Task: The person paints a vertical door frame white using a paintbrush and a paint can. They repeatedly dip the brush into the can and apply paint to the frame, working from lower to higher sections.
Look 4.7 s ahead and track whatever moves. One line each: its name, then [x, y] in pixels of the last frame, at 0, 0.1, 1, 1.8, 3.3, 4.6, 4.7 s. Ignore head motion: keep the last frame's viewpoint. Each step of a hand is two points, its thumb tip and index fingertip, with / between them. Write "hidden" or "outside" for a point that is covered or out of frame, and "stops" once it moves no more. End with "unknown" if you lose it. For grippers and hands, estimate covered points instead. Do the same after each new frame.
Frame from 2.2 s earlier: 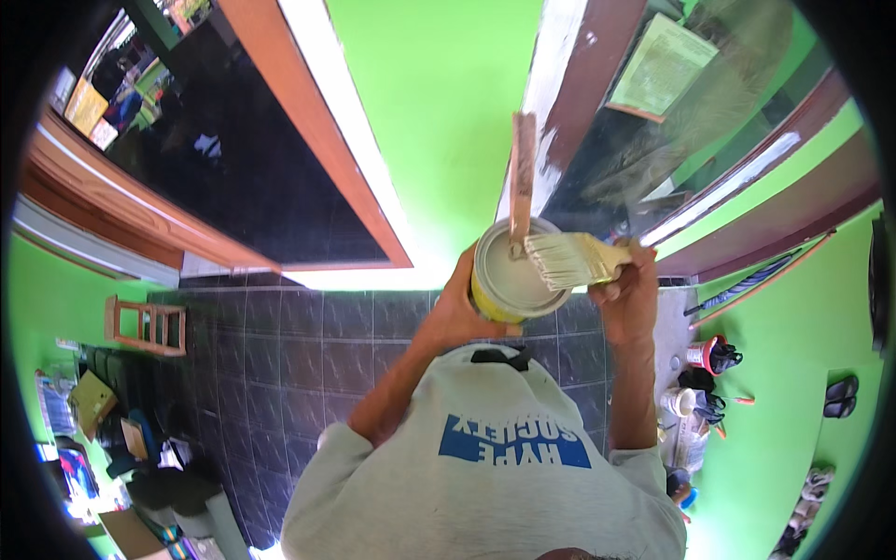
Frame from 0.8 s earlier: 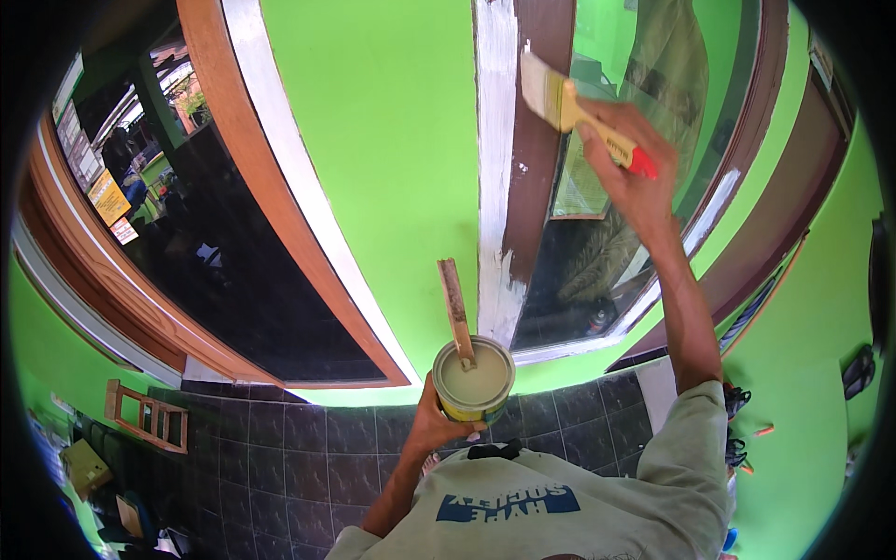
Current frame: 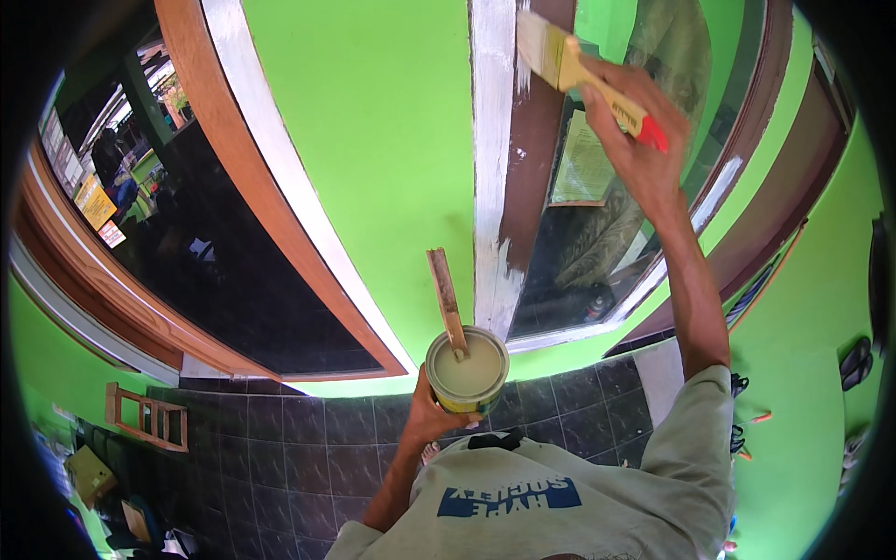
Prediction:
wooden paintbrush with red tip: [581, 76] [576, 105] [584, 86] [532, 280] [523, 302] [573, 150] [570, 155]
right hand: [585, 90]/[586, 61] [578, 126]/[581, 94] [578, 110]/[587, 77] [537, 293]/[533, 273] [527, 314]/[524, 291] [571, 179]/[573, 145] [569, 184]/[570, 152]

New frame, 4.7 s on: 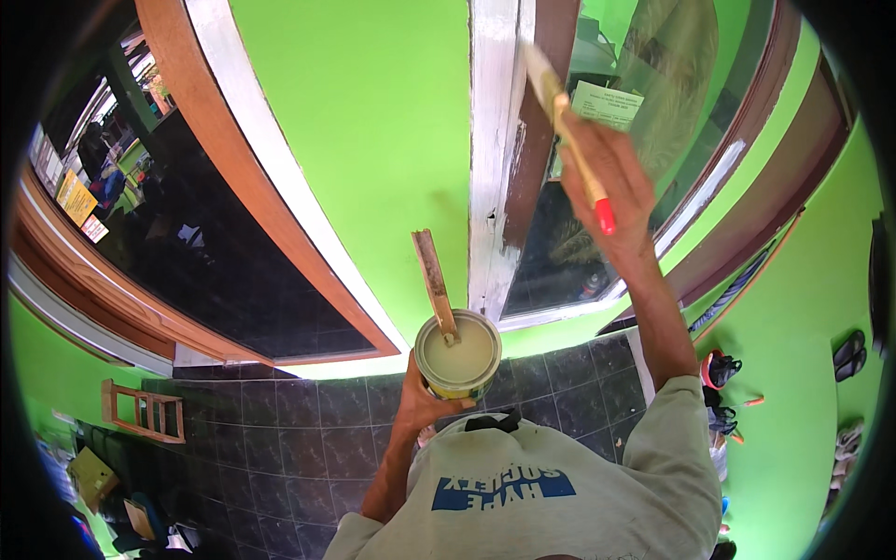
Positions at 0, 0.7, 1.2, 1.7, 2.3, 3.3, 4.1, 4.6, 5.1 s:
wooden paintbrush with red tip: [564, 123] outside [552, 126] [600, 15] [584, 44] [545, 211] [548, 158] [554, 132] [540, 163]
right hand: [562, 154]/[565, 119] outside [561, 148]/[553, 108] [596, 32]/outside [586, 52]/[584, 27] [549, 221]/[544, 193] [550, 185]/[550, 152] [556, 143]/[552, 114] [539, 184]/[542, 151]

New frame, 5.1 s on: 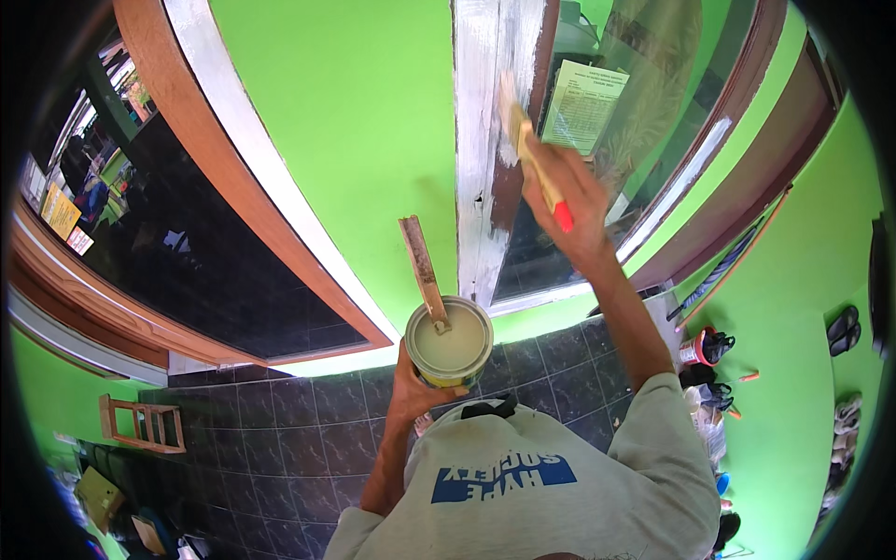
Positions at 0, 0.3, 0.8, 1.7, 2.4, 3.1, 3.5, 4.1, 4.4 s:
wooden paintbrush with red tip: [529, 146] [513, 220] [506, 250] [500, 243] [503, 253] [500, 280] [517, 214] [507, 268] [541, 159]
right hand: [529, 167]/[531, 133] [516, 236]/[512, 210] [508, 264]/[504, 247] [506, 261]/[496, 245] [510, 270]/[501, 258] [501, 297]/[496, 288] [521, 233]/[516, 222] [510, 280]/[506, 270] [544, 183]/[542, 163]

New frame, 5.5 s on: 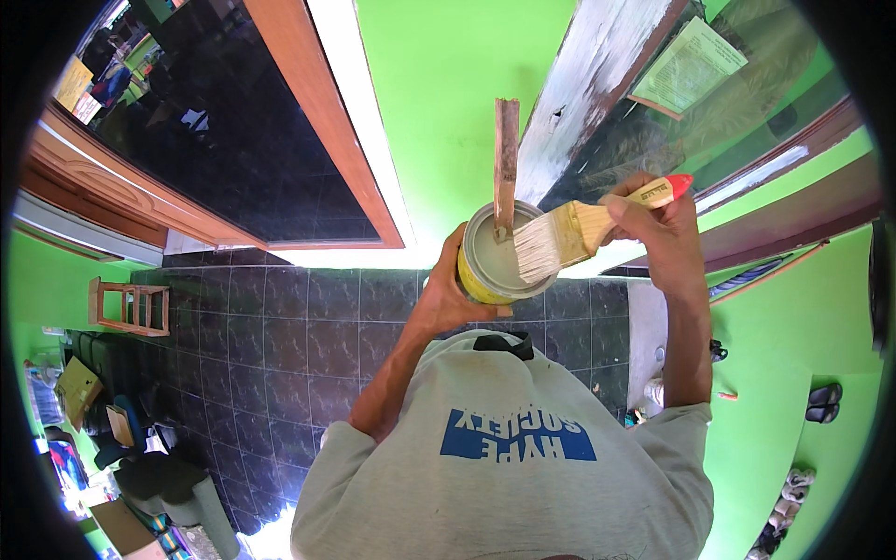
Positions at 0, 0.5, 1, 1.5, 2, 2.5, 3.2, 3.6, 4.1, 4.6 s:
wooden paintbrush with red tip: [591, 227] [614, 198] [630, 134] [643, 115] [595, 165] [683, 87] [607, 164] [634, 139] [599, 181] [617, 153]
right hand: [610, 203]/[608, 203] [657, 207]/[637, 195] [625, 161]/[636, 138] [642, 134]/[653, 111] [594, 186]/[601, 163] [672, 115]/[695, 89] [607, 179]/[613, 157] [626, 161]/[636, 140] [595, 191]/[602, 171] [612, 174]/[621, 152]

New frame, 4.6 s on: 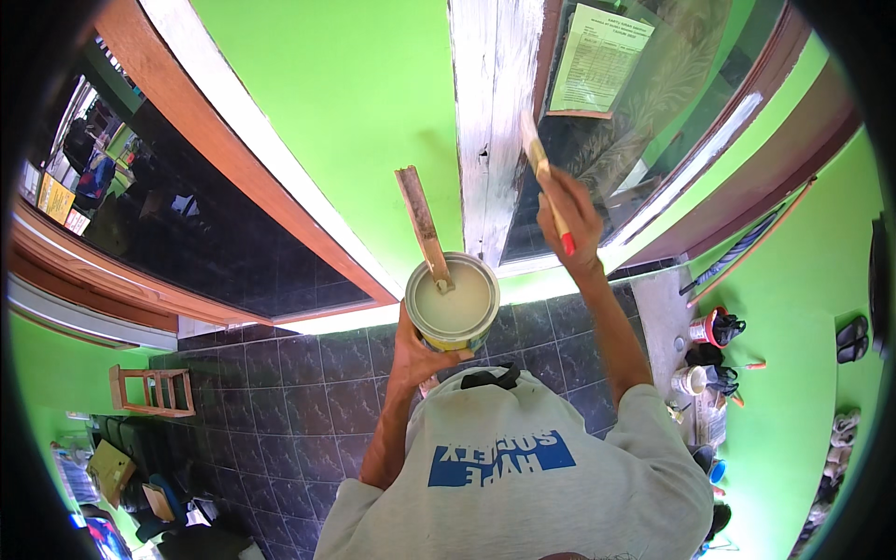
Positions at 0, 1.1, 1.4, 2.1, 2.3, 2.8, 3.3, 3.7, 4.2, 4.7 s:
wooden paintbrush with red tip: [543, 175] [535, 230] [537, 210] [558, 176] [551, 207] [564, 189] [578, 145] [576, 119] [577, 121] [570, 129]
right hand: [545, 197]/[544, 174] [538, 238]/[535, 223] [539, 221]/[536, 203] [560, 192]/[560, 173] [554, 210]/[553, 195] [566, 196]/[565, 181] [581, 162]/[580, 145] [576, 127]/[577, 109] [577, 123]/[577, 113] [575, 153]/[572, 128]

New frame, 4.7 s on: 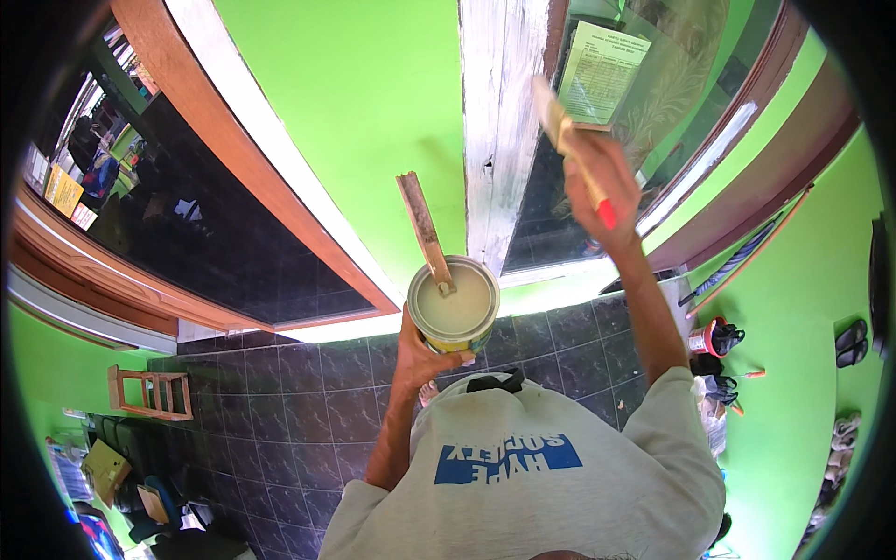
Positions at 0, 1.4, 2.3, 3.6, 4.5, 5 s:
wooden paintbrush with red tip: [568, 140] [619, 45] outside [606, 37] [562, 125] [527, 181]
right hand: [573, 162]/[571, 139] [612, 34]/[608, 30] outside [592, 67]/[597, 29] [542, 157]/[553, 128] [519, 212]/[522, 189]

